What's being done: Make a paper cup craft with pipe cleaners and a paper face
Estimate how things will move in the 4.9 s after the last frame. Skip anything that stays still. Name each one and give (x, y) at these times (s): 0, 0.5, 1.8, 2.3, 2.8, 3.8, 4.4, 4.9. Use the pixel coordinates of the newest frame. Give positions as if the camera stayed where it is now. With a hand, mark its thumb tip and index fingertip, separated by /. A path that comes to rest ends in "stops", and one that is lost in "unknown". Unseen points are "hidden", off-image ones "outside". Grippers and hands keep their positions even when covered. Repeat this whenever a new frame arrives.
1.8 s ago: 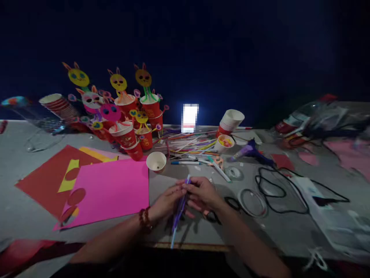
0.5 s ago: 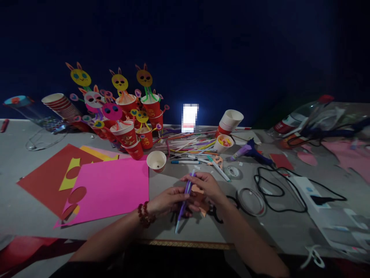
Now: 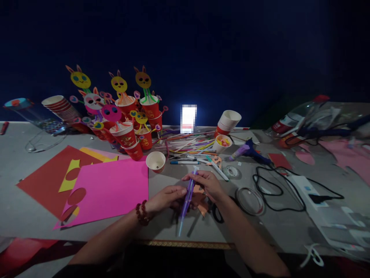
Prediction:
left hand: (188, 190)/(194, 198) (194, 206)/(189, 203) (188, 188)/(185, 188) (187, 188)/(185, 191) (188, 188)/(192, 192) (187, 187)/(192, 193) (188, 189)/(192, 196) (188, 190)/(190, 197)
right hand: (189, 174)/(185, 178) (189, 174)/(184, 178) (186, 176)/(181, 180) (185, 178)/(179, 179) (184, 178)/(179, 180) (183, 179)/(174, 179) stops

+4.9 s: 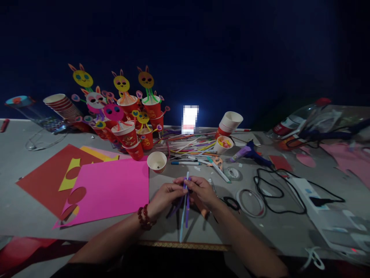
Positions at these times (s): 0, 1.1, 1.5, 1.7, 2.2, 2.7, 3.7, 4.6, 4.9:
bundle of purple and pale blue straws: (185, 205) (186, 204) (186, 204) (186, 204) (186, 203) (184, 203) (183, 204) (178, 198) (176, 195)
small roll of clear tape: (232, 174) (232, 174) (232, 174) (232, 174) (232, 174) (232, 174) (232, 174) (241, 177) (208, 194)
left hand: (190, 190)/(191, 198) (190, 190)/(194, 197) (189, 189)/(193, 197) (189, 189)/(193, 197) (189, 188)/(193, 196) (188, 188)/(192, 189) (189, 188)/(190, 194) (184, 184)/(187, 189) (181, 187)/(187, 192)
right hand: (184, 180)/(176, 182) (185, 180)/(178, 181) (185, 180)/(178, 181) (185, 180)/(178, 180) (185, 180)/(178, 180) (185, 179)/(178, 180) (182, 181)/(175, 179) (234, 182)/(232, 179) (214, 204)/(210, 199)

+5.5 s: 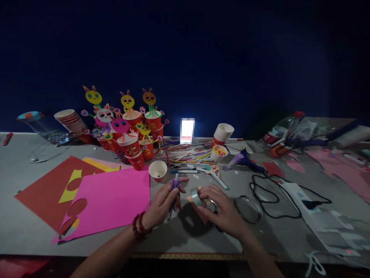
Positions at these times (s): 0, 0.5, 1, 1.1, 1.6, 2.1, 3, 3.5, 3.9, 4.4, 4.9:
bundle of purple and pale blue straws: (175, 195) (179, 198) (176, 196) (175, 196) (175, 197) (172, 196) (176, 201) (177, 204) stops
small roll of clear tape: (201, 198) (195, 199) (192, 200) (191, 200) (200, 195) hidden hidden hidden hidden hidden hidden
left hand: (178, 188)/(185, 191) (182, 194)/(190, 195) (181, 191)/(185, 194) (180, 190)/(184, 194) (179, 190)/(183, 194) (176, 183)/(181, 186) (182, 187)/(185, 192) (185, 191)/(189, 196) (186, 191)/(192, 196) (185, 191)/(190, 196) (185, 191)/(189, 196)
right hand: (200, 206)/(200, 202) (198, 209)/(197, 206) (192, 209)/(192, 206) (192, 208)/(192, 205) (198, 196)/(195, 191) (194, 197)/(195, 201) (203, 194)/(204, 199) (185, 191)/(189, 195) (184, 189)/(187, 192) (184, 187)/(188, 193) (183, 186)/(187, 192)

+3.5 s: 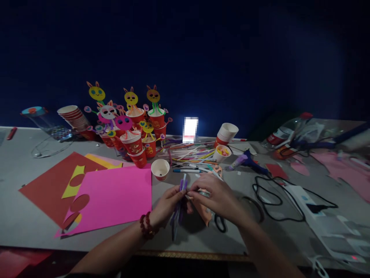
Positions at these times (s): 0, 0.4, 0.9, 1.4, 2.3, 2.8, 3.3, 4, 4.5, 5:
bundle of purple and pale blue straws: (180, 203) (180, 203) (179, 204) (179, 204) (180, 204) (180, 205) (182, 206) (181, 212) (182, 212) (179, 217)
left hand: (188, 190)/(192, 196) (189, 190)/(195, 196) (188, 191)/(193, 196) (188, 191)/(192, 196) (190, 192)/(193, 199) (188, 193)/(192, 200) (188, 194)/(191, 200) (192, 196)/(194, 205) (193, 201)/(196, 208) (194, 204)/(196, 212)
right hand: (188, 191)/(192, 195) (187, 189)/(190, 192) (186, 186)/(190, 192) (186, 185)/(190, 192) (186, 184)/(193, 190) (185, 185)/(192, 189) (185, 184)/(191, 189) (186, 186)/(183, 173) (193, 194)/(186, 189) (190, 189)/(188, 190)

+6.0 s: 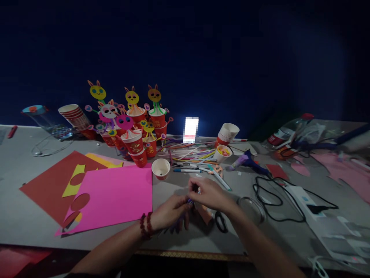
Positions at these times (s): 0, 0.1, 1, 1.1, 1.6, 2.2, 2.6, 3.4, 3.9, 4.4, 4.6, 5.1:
bundle of purple and pale blue straws: (179, 216) (179, 216) (181, 213) (182, 211) (182, 208) (181, 202) (183, 206) (184, 214) stops
left hand: (195, 204)/(194, 211) (194, 203)/(193, 211) (193, 201)/(195, 209) (191, 199)/(195, 208) (193, 197)/(192, 201) (188, 193)/(190, 196) (190, 199)/(193, 202) (195, 207)/(197, 214) (197, 209)/(197, 217) (198, 210)/(197, 219) (197, 208)/(197, 215) (195, 203)/(197, 212)
right hand: (191, 194)/(192, 194) (191, 194)/(192, 194) (191, 183)/(192, 194) (190, 189)/(192, 194) (186, 187)/(192, 192) (201, 179)/(199, 181) (196, 184)/(196, 194) (190, 186)/(193, 191) (187, 190)/(189, 194) (187, 189)/(188, 193) stops

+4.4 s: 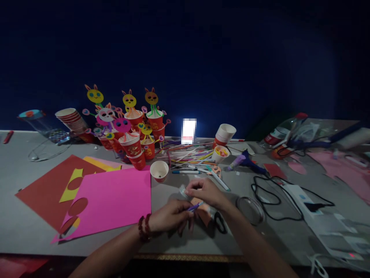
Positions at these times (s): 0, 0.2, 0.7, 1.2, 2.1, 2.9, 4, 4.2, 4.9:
bundle of purple and pale blue straws: (185, 214) (184, 214) (182, 214) (180, 214) (182, 207) (181, 206) (174, 211) (176, 208) (176, 208)
small roll of clear tape: (184, 191) (183, 188) (182, 187) (180, 185) (175, 187) (174, 188) (172, 190) (176, 195) (192, 201)
left hand: (196, 212)/(196, 221) (195, 209)/(196, 217) (194, 205)/(196, 214) (192, 203)/(195, 204) (192, 200)/(198, 212) (190, 202)/(197, 217) (179, 196)/(182, 193) (181, 197)/(182, 202) (178, 194)/(187, 198)
right hand: (186, 191)/(187, 194) (184, 189)/(187, 194) (183, 189)/(185, 192) (183, 187)/(184, 188) (185, 193)/(190, 196) (185, 194)/(189, 198) (178, 200)/(173, 194) (184, 205)/(178, 198) (197, 205)/(196, 203)

